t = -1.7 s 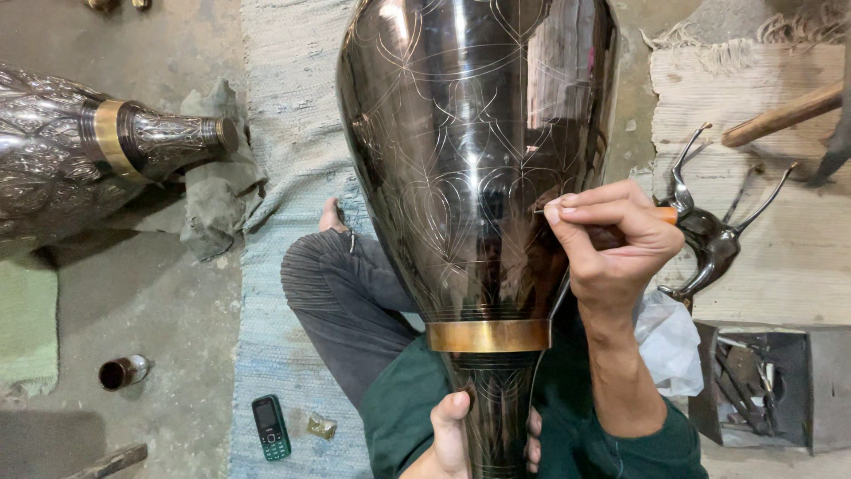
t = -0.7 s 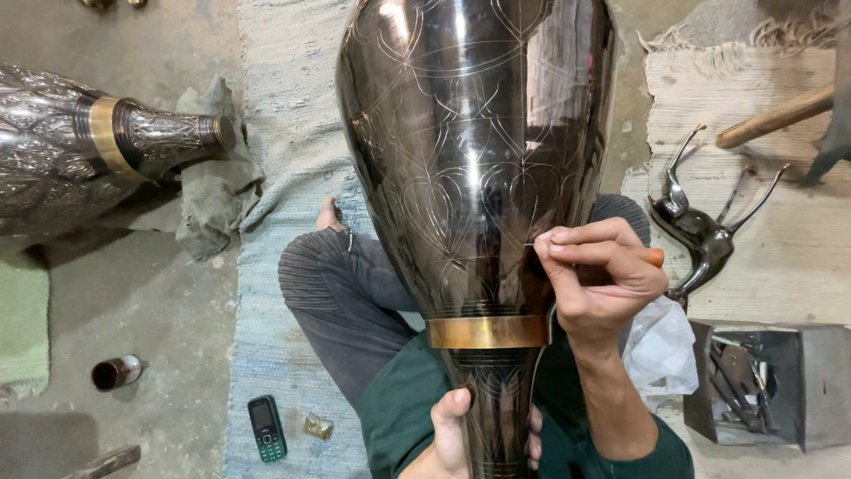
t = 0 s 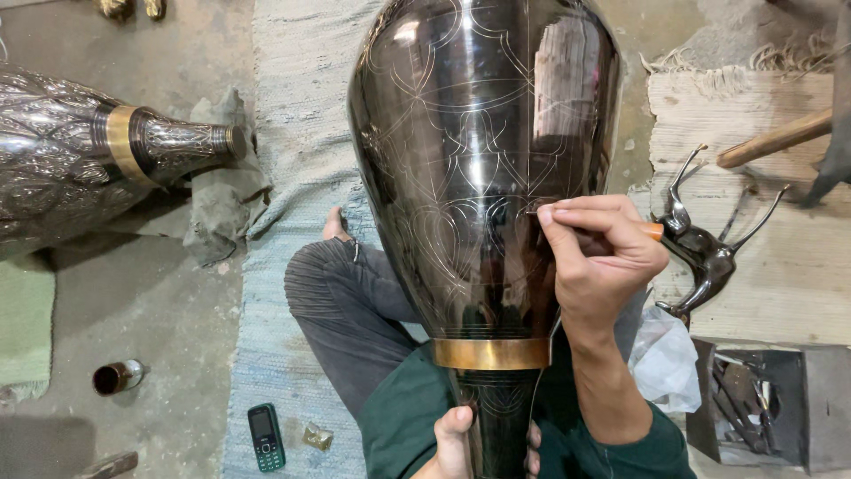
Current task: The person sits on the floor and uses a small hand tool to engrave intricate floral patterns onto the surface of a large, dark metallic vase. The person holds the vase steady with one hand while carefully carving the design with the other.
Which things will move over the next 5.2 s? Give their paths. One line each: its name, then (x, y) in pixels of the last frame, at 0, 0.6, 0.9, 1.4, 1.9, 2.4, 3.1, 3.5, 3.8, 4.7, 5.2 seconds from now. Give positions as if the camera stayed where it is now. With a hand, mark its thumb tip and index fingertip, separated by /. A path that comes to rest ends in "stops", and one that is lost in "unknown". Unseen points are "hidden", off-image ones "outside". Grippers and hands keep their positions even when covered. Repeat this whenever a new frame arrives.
engraving tool with an orange handle: (596, 222) (593, 221) (591, 218) (591, 217) (593, 215) (598, 211) (602, 213) (604, 219) (604, 219) (606, 226) (610, 175)
right hand: (545, 210)/(558, 217) (543, 203)/(553, 209) (541, 202)/(550, 209) (535, 205)/(547, 212) (537, 205)/(550, 209) (543, 206)/(553, 211) (546, 212)/(557, 216) (548, 219)/(559, 223) (548, 223)/(561, 227) (553, 230)/(566, 237) (557, 182)/(570, 190)

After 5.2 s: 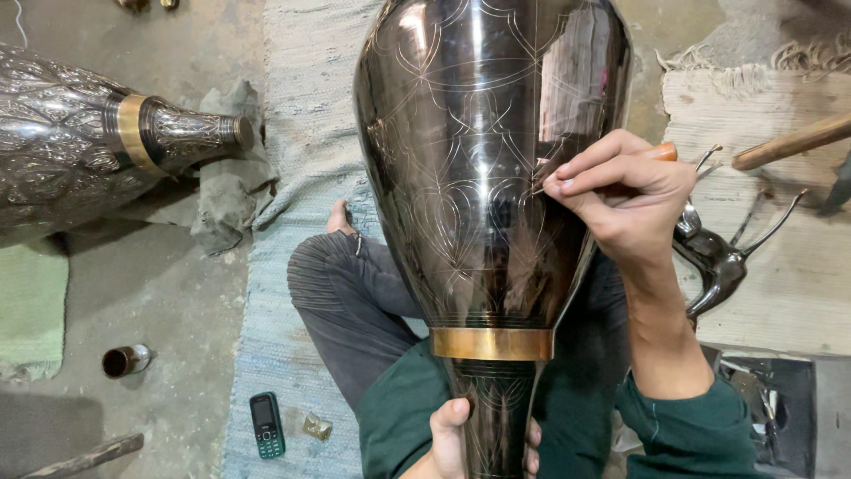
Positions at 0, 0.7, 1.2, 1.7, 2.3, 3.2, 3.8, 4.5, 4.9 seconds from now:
engraving tool with an orange handle: (605, 173) (606, 172) (612, 180) (609, 192) (608, 200) (598, 214) (596, 223) (591, 243) (587, 253)
right hand: (551, 178)/(564, 187) (551, 178)/(563, 188) (556, 182)/(569, 195) (555, 189)/(570, 202) (554, 193)/(567, 206) (546, 204)/(559, 219) (545, 209)/(557, 226) (541, 227)/(552, 241) (534, 237)/(548, 250)

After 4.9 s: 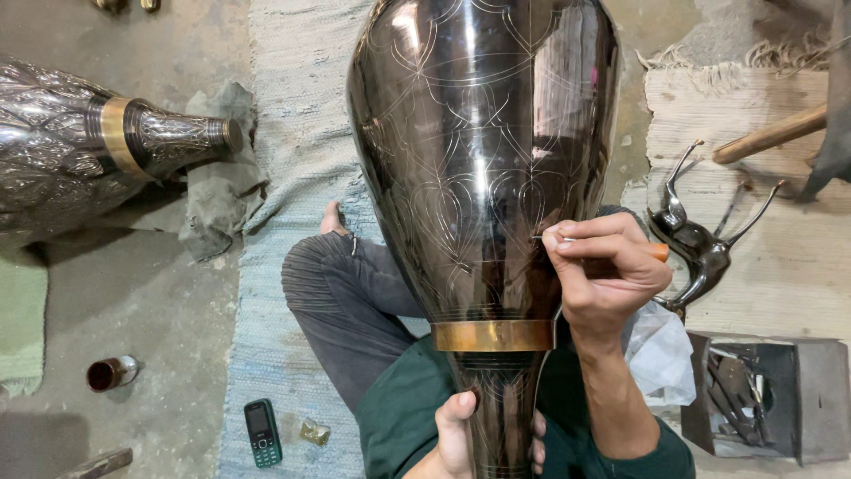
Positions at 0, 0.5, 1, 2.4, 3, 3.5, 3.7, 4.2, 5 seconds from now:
engraving tool with an orange handle: (601, 245) (599, 190) (567, 132) (571, 125) (580, 132) (588, 138) (589, 140) (604, 150) (597, 125)
left hand: (466, 390)/(534, 394) (469, 392)/(531, 389) (466, 393)/(529, 386) (473, 393)/(536, 388) (470, 392)/(533, 387) (469, 394)/(532, 388) (470, 394)/(533, 389) (470, 393)/(533, 387) (462, 388)/(525, 380)
right hand: (548, 231)/(562, 243) (548, 194)/(556, 190) (534, 168)/(534, 164) (536, 163)/(540, 159) (538, 163)/(544, 162) (541, 164)/(550, 164) (545, 165)/(552, 166) (562, 166)/(576, 166) (566, 166)/(569, 160)

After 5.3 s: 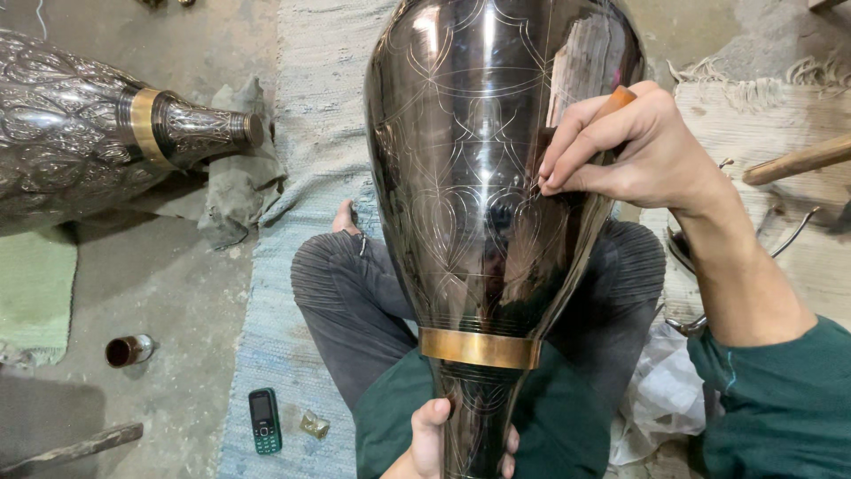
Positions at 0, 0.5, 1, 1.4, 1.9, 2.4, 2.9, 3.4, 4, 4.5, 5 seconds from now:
engraving tool with an orange handle: (582, 144) (582, 144) (584, 142) (592, 141) (599, 144) (606, 148) (610, 159) (615, 255) stops
left hand: (442, 398)/(507, 396) (441, 398)/(507, 398) (439, 397)/(505, 396) (440, 398)/(506, 397) (440, 398)/(504, 396) (438, 400)/(503, 396) (441, 402)/(506, 398) (464, 414)/(523, 413) stops
right hand: (555, 185)/(554, 179) (554, 187)/(553, 179) (557, 184)/(556, 179) (559, 184)/(561, 178) (565, 184)/(570, 183) (569, 182)/(576, 184) (567, 175)/(577, 172) (581, 236)/(605, 226) (579, 230)/(594, 227) (573, 226)/(589, 223) (572, 227)/(588, 224)

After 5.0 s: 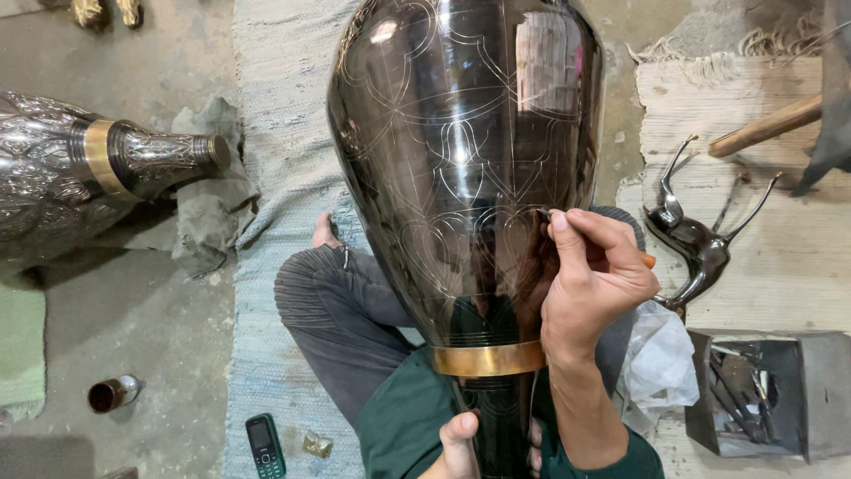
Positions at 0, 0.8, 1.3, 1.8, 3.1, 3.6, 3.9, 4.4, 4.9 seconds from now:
engraving tool with an orange handle: (596, 236) (587, 234) (586, 230) (597, 198) (595, 178) (600, 191) (600, 195) (602, 212) (601, 222)
right hand: (555, 217)/(570, 213) (543, 216)/(556, 216) (538, 218)/(551, 218) (550, 203)/(565, 193) (546, 192)/(558, 191) (549, 197)/(563, 203) (549, 200)/(564, 206) (552, 209)/(567, 216) (553, 211)/(566, 220)

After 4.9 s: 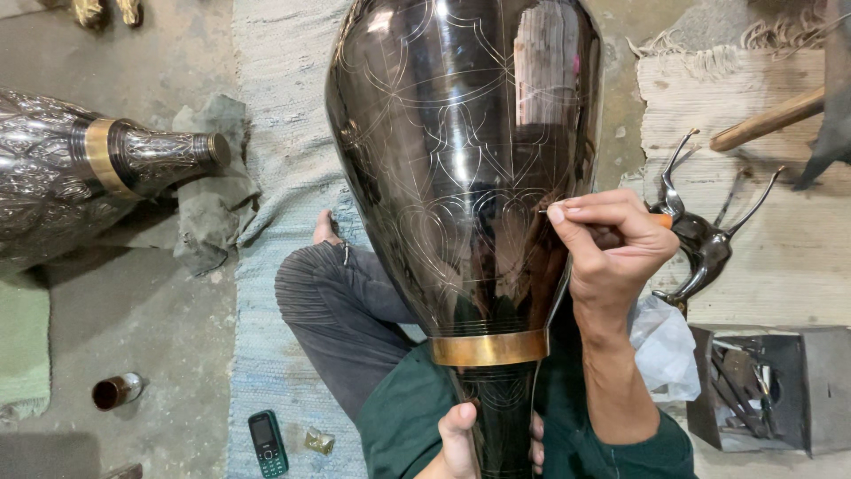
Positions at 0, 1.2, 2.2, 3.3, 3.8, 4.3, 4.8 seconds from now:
engraving tool with an orange handle: (605, 216) (593, 248) (571, 276) (556, 231) (553, 224) (549, 218) (551, 207)
right hand: (557, 206)/(570, 214) (545, 234)/(558, 244) (523, 261)/(535, 272) (511, 209)/(521, 207) (504, 209)/(513, 209) (497, 207)/(503, 210) (499, 205)/(506, 209)

